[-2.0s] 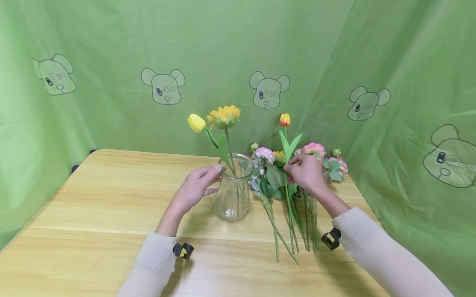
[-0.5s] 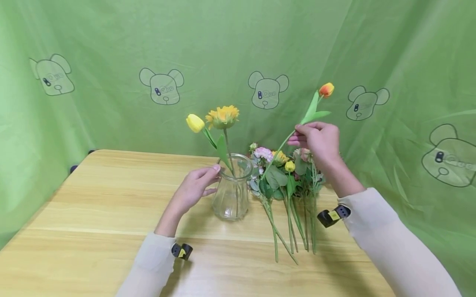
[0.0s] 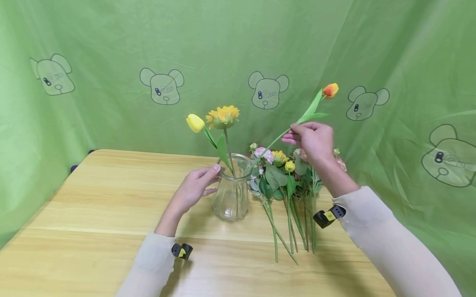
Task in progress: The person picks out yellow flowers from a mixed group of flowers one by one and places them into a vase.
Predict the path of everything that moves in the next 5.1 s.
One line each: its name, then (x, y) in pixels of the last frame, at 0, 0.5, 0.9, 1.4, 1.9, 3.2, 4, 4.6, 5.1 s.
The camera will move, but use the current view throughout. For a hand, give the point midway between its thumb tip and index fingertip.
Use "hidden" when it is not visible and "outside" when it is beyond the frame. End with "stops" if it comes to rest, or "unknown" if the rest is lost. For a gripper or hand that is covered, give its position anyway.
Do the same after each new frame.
orange-yellow tulip: (301, 121) (275, 130) (257, 137) (241, 143) (239, 147) (237, 152) stops
right hand: (301, 126) (277, 140) (262, 146) (249, 155) (248, 161) (256, 152) (280, 149) (300, 181) (300, 198)

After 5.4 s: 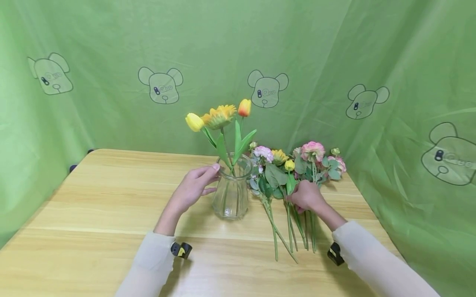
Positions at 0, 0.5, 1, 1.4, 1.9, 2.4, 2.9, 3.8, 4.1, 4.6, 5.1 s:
yellow tulip: (291, 196) (291, 196) (291, 191) (291, 186) (290, 181) (289, 176) (288, 174) (285, 165) (287, 157) (294, 145) (299, 131)
right hand: (300, 201) (299, 201) (300, 196) (301, 190) (300, 183) (298, 179) (299, 178) (295, 167) (297, 158) (305, 142) (310, 127)

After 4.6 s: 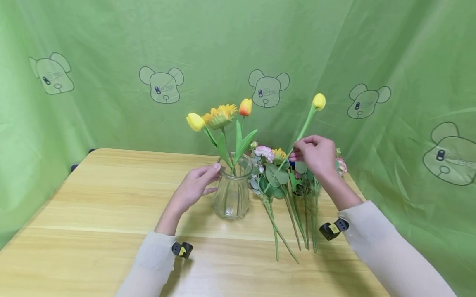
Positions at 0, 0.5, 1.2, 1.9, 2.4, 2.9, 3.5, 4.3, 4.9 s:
yellow tulip: (295, 145) (299, 131) (286, 132) (263, 142) (252, 145) (246, 151) (243, 155) stops
right hand: (306, 142) (311, 127) (295, 132) (272, 146) (261, 151) (256, 158) (255, 158) (263, 155) (286, 159)

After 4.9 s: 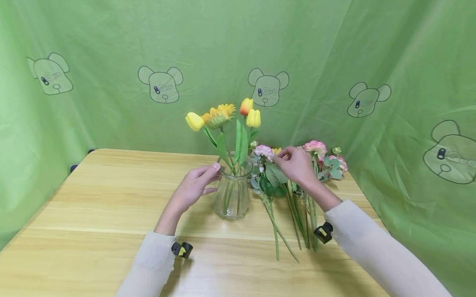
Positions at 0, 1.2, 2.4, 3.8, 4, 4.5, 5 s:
yellow sunflower: (282, 177) (283, 176) (283, 171) (288, 149) (290, 144) (299, 136) (307, 128)
right hand: (286, 158) (294, 189) (296, 182) (295, 161) (296, 156) (300, 147) (307, 136)

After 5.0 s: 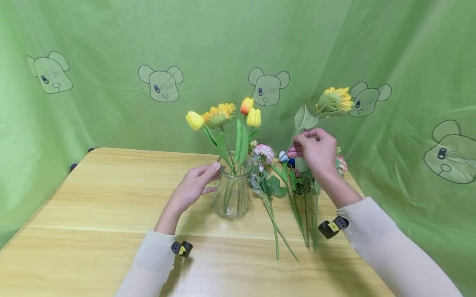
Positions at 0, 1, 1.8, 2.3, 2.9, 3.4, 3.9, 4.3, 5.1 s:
yellow sunflower: (307, 127) (301, 119) (271, 123) (259, 128) (243, 136) (239, 138) stops
right hand: (307, 136) (298, 130) (271, 144) (260, 149) (249, 158) (249, 160) (252, 159) (261, 155) (263, 159)

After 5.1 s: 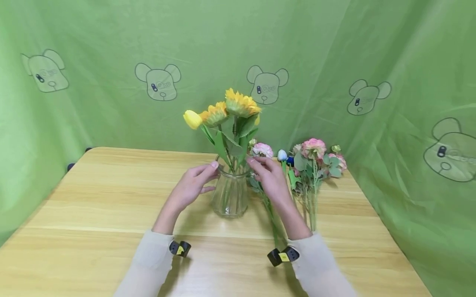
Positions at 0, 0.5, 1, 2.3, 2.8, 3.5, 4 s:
yellow sunflower: (236, 140) (236, 140) (236, 140) (236, 140) (235, 135) (235, 126) (235, 126)
clear glass vase: (231, 188) (231, 188) (231, 188) (231, 189) (231, 184) (233, 172) (233, 172)
left hand: (231, 165) (231, 164) (231, 163) (229, 183) (229, 181) (232, 174) (233, 174)
right hand: (262, 157) (262, 163) (260, 167) (255, 185) (255, 182) (255, 177) (256, 179)

